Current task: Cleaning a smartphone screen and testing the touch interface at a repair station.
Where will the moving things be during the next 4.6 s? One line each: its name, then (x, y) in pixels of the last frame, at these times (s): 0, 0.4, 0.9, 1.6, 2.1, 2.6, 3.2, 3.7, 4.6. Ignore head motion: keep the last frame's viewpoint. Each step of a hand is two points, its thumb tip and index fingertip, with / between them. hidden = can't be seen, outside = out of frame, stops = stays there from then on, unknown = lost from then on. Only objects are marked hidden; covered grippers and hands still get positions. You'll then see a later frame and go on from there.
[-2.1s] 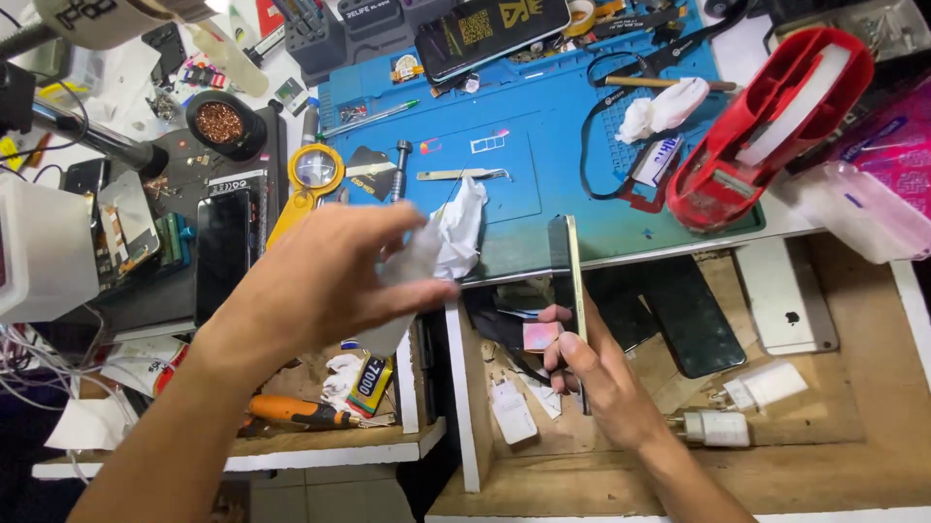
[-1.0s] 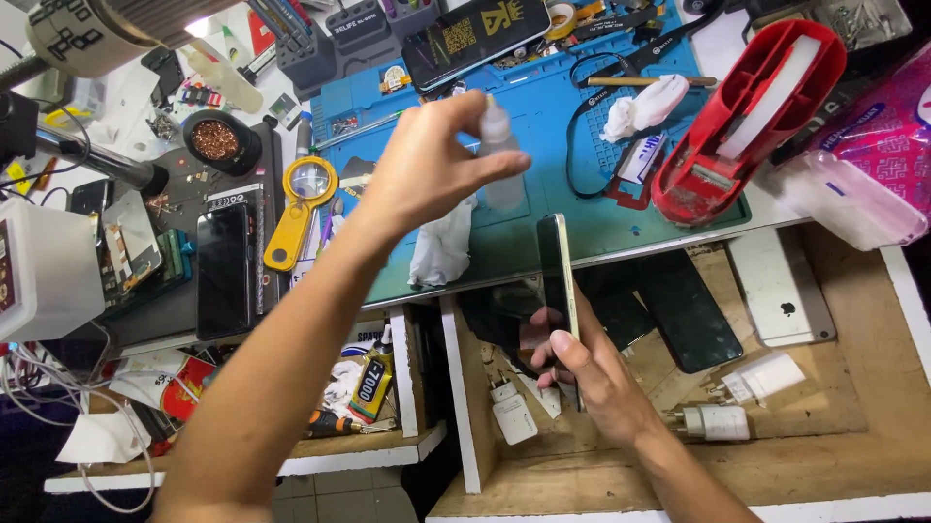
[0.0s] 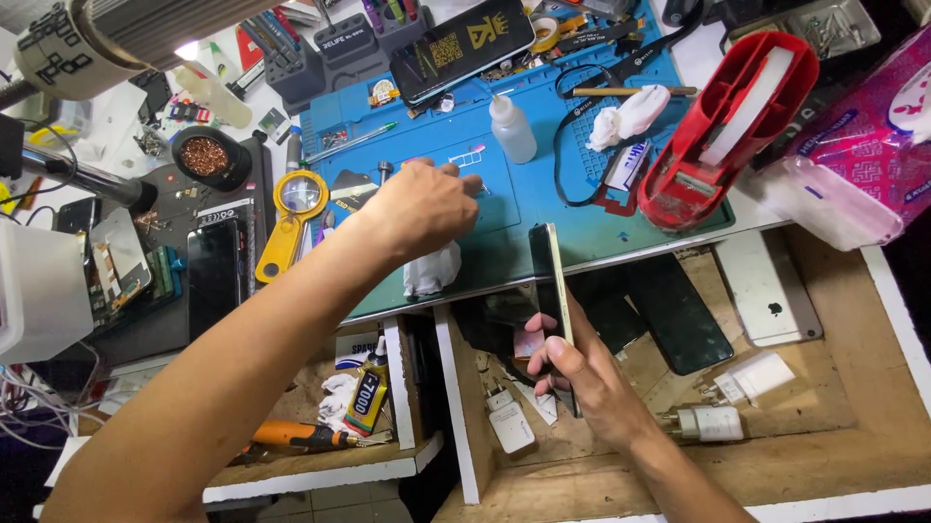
crumpled white tissue: (432, 261) (418, 268) (445, 327) (523, 321) (522, 318) (519, 314) (417, 217) (405, 229) (405, 229)
black smartphone with silver edge: (554, 312) (549, 311) (544, 310) (537, 310) (531, 308) (532, 313) stops
left hand: (470, 217)/(432, 227) (399, 272)/(391, 276) (464, 325)/(451, 315) (529, 346)/(540, 331) (529, 349)/(521, 341) (528, 351)/(522, 345) (422, 215)/(421, 220) (495, 309)/(464, 225) (513, 276)/(517, 223)
right hand: (550, 342)/(541, 285) (545, 344)/(528, 293) (540, 339)/(532, 279) (538, 332)/(543, 267) (539, 345)/(538, 283) (537, 349)/(529, 289) (530, 349)/(521, 284) (531, 349)/(514, 284) (526, 345)/(531, 261)

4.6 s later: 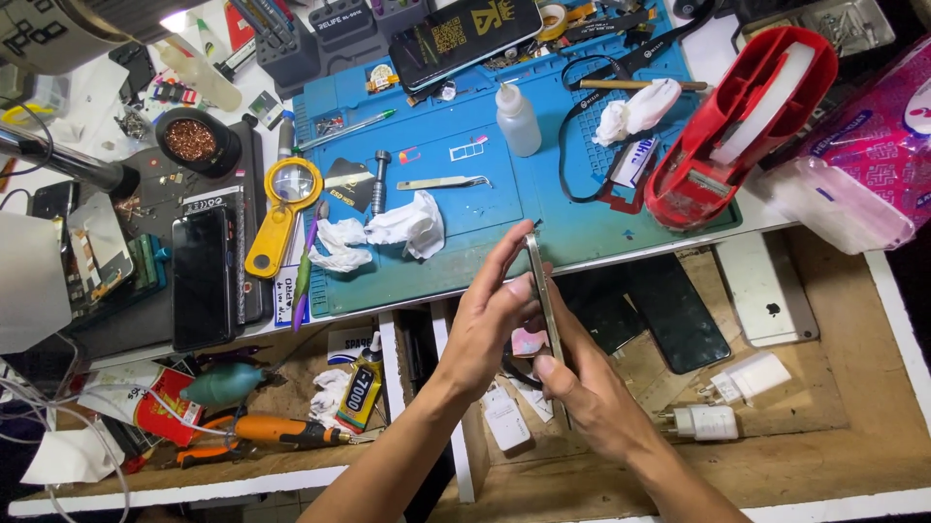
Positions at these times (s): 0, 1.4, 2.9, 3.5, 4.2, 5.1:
black smartphone with silver edge: (547, 325) (574, 320) (551, 320) (555, 322) (548, 349) (546, 357)
left hand: (527, 281)/(528, 224) (498, 333)/(500, 224) (584, 336)/(498, 217) (520, 315)/(459, 223) (718, 161)/(689, 195) (747, 176)/(726, 184)
right hand: (542, 356)/(543, 264) (642, 327)/(532, 316) (586, 352)/(540, 305) (600, 328)/(547, 304) (549, 353)/(549, 293) (544, 354)/(552, 289)

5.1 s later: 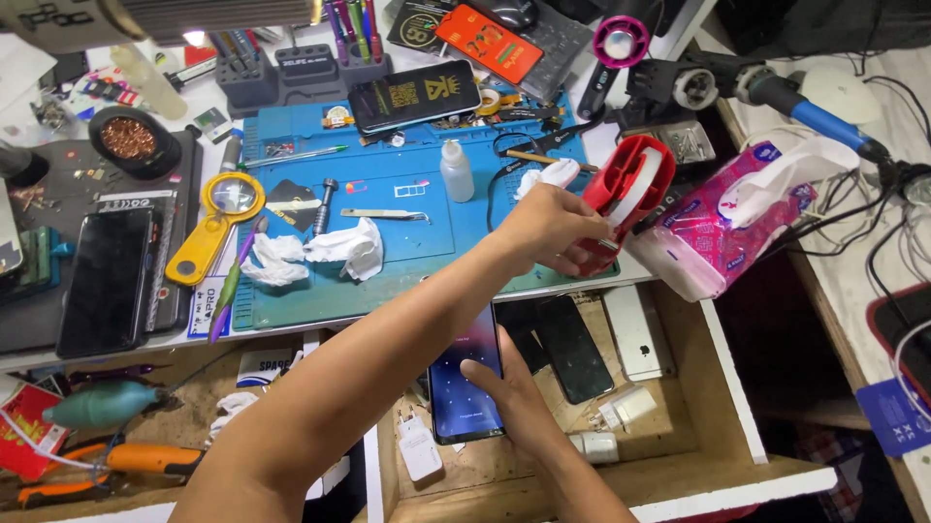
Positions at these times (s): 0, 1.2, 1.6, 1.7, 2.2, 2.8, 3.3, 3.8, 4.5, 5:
black smartphone with silver edge: (464, 366) (459, 355) (458, 356) (459, 356) (494, 331) (504, 329) (499, 334) (501, 334) (505, 339) (516, 335)
left hand: (615, 230)/(603, 236) (587, 244)/(583, 259) (579, 247)/(566, 270) (567, 256)/(561, 258) (398, 352)/(399, 375) (448, 373)/(416, 305) (423, 380)/(404, 310) (434, 337)/(422, 353) (430, 318)/(425, 267) (444, 323)/(464, 318)
right hand: (464, 358)/(473, 312) (457, 358)/(462, 313) (455, 359)/(476, 318) (456, 362)/(470, 312) (511, 343)/(496, 303) (545, 322)/(476, 315) (561, 323)/(469, 304) (537, 337)/(482, 297) (549, 341)/(486, 300) (562, 340)/(491, 307)

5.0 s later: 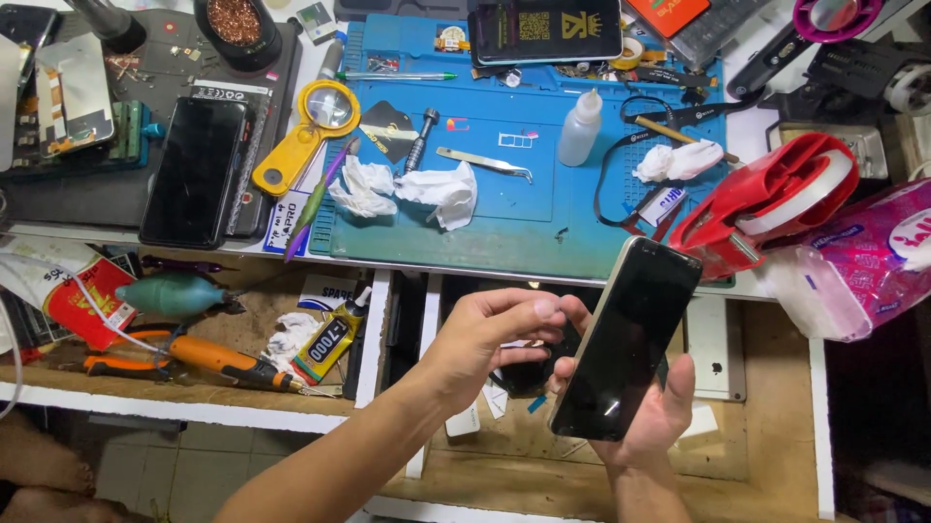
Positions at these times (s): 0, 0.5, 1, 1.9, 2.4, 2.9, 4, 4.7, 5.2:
piece of clear tape: (557, 311) (525, 374) (548, 378) (549, 380) (539, 376) (544, 371) (551, 371) (547, 370) (536, 373)
left hand: (551, 307)/(564, 304) (519, 367)/(513, 368) (544, 369)/(539, 376) (550, 376)/(533, 374) (537, 366)/(534, 377) (540, 362)/(538, 372) (548, 369)/(539, 371) (548, 365)/(531, 366) (537, 362)/(532, 375)
right hand: (685, 361)/(599, 300) (662, 341)/(597, 288) (666, 342)/(603, 286) (670, 342)/(591, 293) (623, 333)/(608, 291) (621, 330)/(609, 289) (621, 333)/(613, 289) (616, 333)/(599, 292) (624, 333)/(611, 292)

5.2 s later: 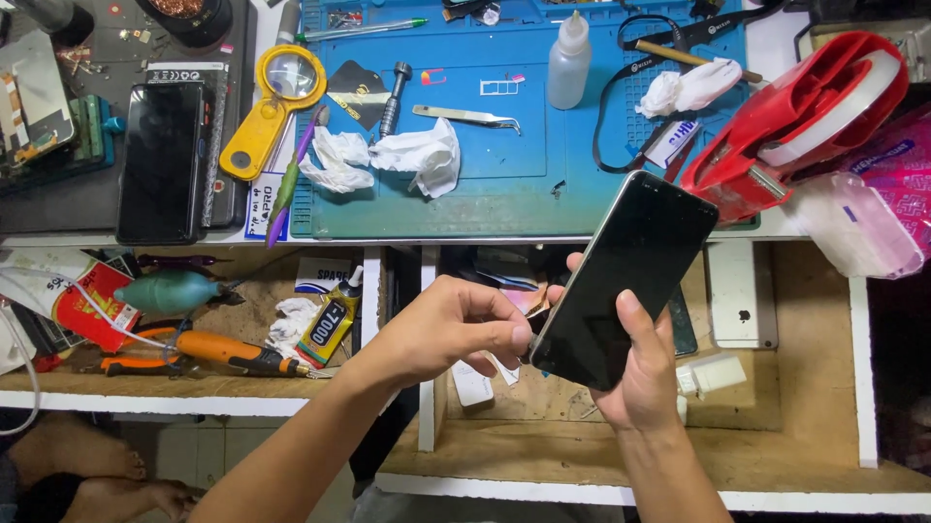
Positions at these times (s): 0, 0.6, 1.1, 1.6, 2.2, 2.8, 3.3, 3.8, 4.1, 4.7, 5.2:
black smartphone with silver edge: (623, 280) (597, 300) (623, 285) (652, 300) (578, 349) (602, 330) (579, 332) (583, 332) (578, 333) (555, 347) (564, 352)
left hand: (529, 334)/(526, 346) (545, 378)/(540, 377) (511, 320)/(520, 314) (552, 332)/(550, 266) (586, 272)/(534, 78) (825, 173)/(797, 184) (785, 195)/(757, 216) (801, 148)/(783, 164) (560, 242)/(563, 239) (506, 290)/(493, 288) (496, 276)/(501, 219)
right hand: (624, 293)/(610, 248) (608, 304)/(560, 278) (626, 298)/(617, 249) (639, 315)/(636, 261) (690, 408)/(525, 314) (607, 306)/(571, 293) (580, 309)/(546, 294) (583, 315)/(541, 299) (574, 323)/(575, 286) (546, 345)/(540, 304) (556, 352)/(534, 310)

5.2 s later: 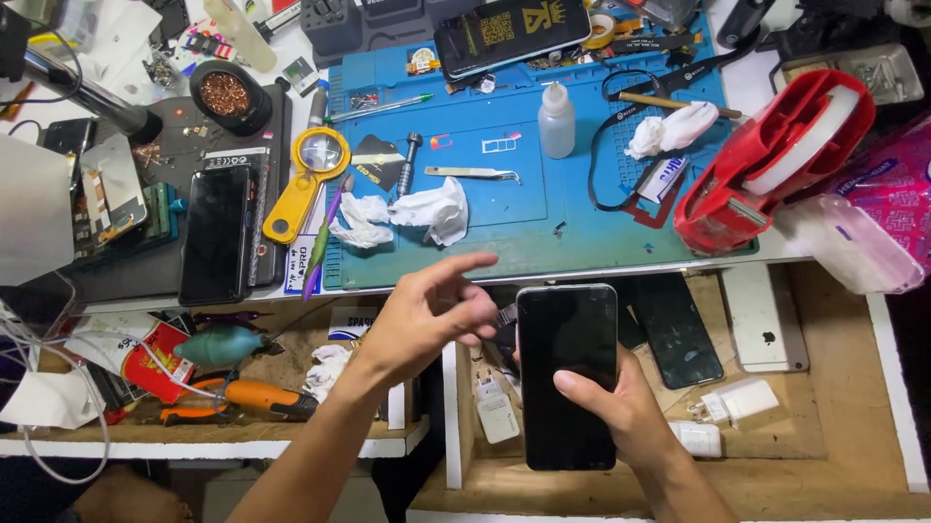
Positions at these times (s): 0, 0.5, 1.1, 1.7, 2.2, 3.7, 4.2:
black smartphone with silver edge: (567, 376) (571, 365) (558, 267) (527, 271) (524, 271) (529, 274) (529, 279)
piece of clear tape: (506, 312) (522, 292) (500, 250) (479, 210) (486, 216) (469, 204) (479, 211)
left hand: (492, 309)/(498, 258) (518, 291)/(527, 294) (477, 395)/(493, 386) (466, 206)/(476, 207) (484, 216)/(480, 215) (457, 201)/(474, 192) (473, 210)/(480, 211)
right hand: (557, 376)/(537, 339) (558, 360)/(556, 327) (550, 244)/(542, 212) (520, 253)/(523, 223) (515, 252)/(518, 225) (523, 253)/(523, 215) (527, 259)/(525, 223)

